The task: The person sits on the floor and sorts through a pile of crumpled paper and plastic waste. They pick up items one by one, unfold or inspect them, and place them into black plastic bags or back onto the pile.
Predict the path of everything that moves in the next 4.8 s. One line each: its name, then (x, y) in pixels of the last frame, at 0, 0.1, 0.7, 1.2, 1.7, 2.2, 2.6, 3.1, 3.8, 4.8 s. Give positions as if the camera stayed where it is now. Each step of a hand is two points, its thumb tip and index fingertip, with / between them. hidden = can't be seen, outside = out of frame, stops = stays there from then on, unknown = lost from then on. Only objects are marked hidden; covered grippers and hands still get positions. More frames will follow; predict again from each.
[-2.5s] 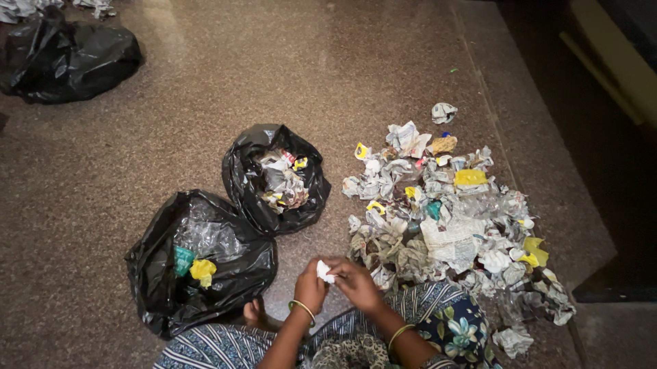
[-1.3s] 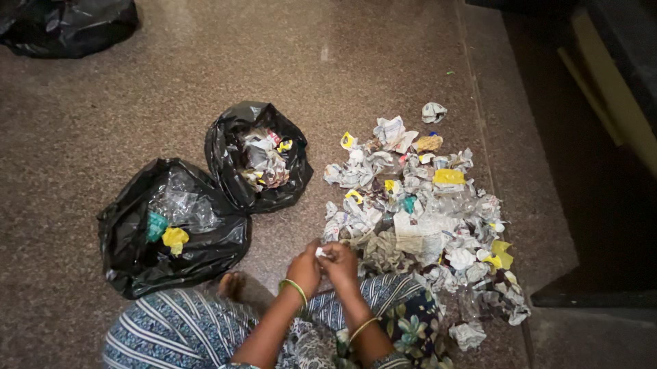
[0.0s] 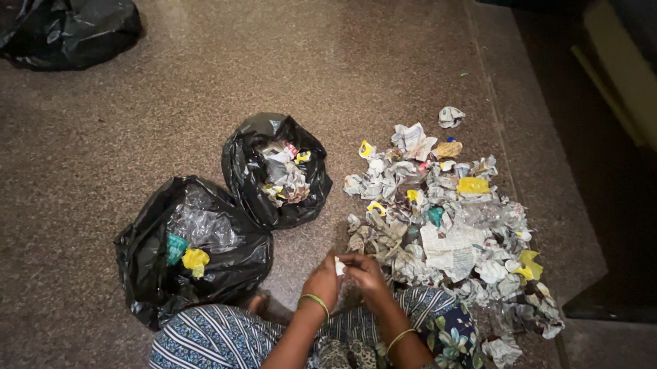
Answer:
small white paper scrap: (340, 266) (339, 267) (335, 268) (339, 266) (336, 270) (335, 268) (338, 266) (325, 230) (307, 229) (349, 262)
left hand: (340, 271)/(330, 252) (339, 274)/(329, 250) (335, 270)/(326, 268) (337, 268)/(328, 255) (333, 260)/(326, 269) (329, 256)/(331, 269) (331, 253)/(334, 264) (330, 235)/(329, 231) (308, 222)/(309, 214) (338, 298)/(332, 289)

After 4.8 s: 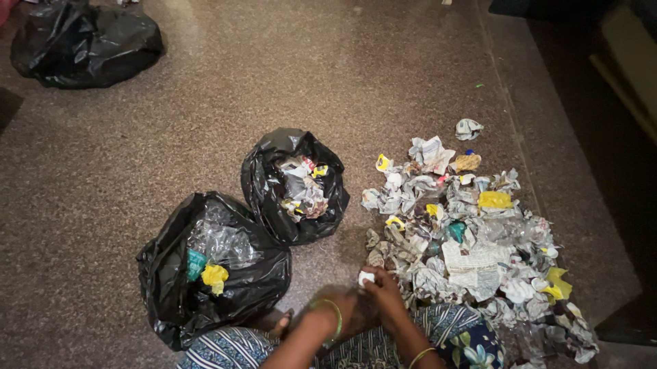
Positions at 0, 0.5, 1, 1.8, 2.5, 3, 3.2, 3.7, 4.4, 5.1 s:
small white paper scrap: (366, 278) (322, 181) stops
stained crumpled newspaper piece: (400, 251) (400, 251) (400, 251) (400, 251) (397, 255) (398, 253) (398, 254) (396, 254) (431, 235) (359, 269)
left hand: (357, 317)/(350, 306) (366, 322)/(356, 306) (357, 321)/(353, 305) (352, 326)/(348, 302) (351, 325)/(347, 306) (350, 324)/(346, 303) (351, 323)/(346, 304) (350, 321)/(346, 303) (356, 298)/(353, 291) (354, 263)/(354, 249)
right hand: (365, 282)/(364, 270) (347, 204)/(358, 180) (378, 265)/(379, 248) (400, 255)/(403, 245) (399, 265)/(404, 259) (405, 268)/(405, 264) (405, 266)/(404, 261) (418, 253)/(410, 243) (441, 244)/(450, 234) (374, 280)/(378, 255)

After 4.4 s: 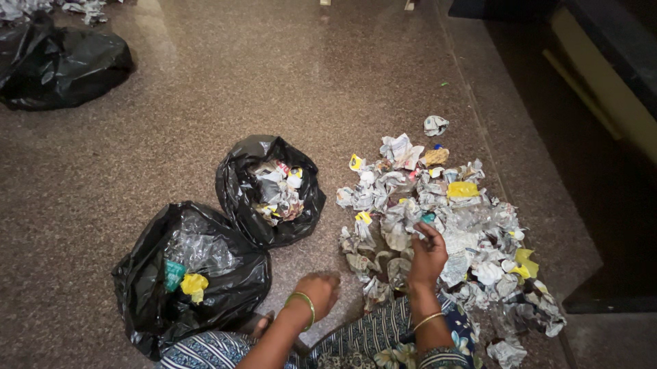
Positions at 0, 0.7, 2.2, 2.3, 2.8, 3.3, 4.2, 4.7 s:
stained crumpled newspaper piece: (400, 225) (333, 264) (329, 242) (326, 240) (308, 244) (329, 291) (343, 265) (345, 260)
left hand: (336, 294)/(333, 287) (330, 260)/(330, 246) (290, 240)/(289, 241) (287, 239)/(288, 240) (285, 237)/(284, 233) (320, 256)/(320, 244) (318, 249)/(301, 233) (325, 260)/(321, 245)
right hand: (413, 234)/(421, 223) (352, 274)/(354, 250) (366, 259)/(374, 237) (364, 259)/(373, 237) (369, 251)/(375, 235) (344, 269)/(349, 243) (370, 248)/(367, 244) (372, 246)/(368, 242)

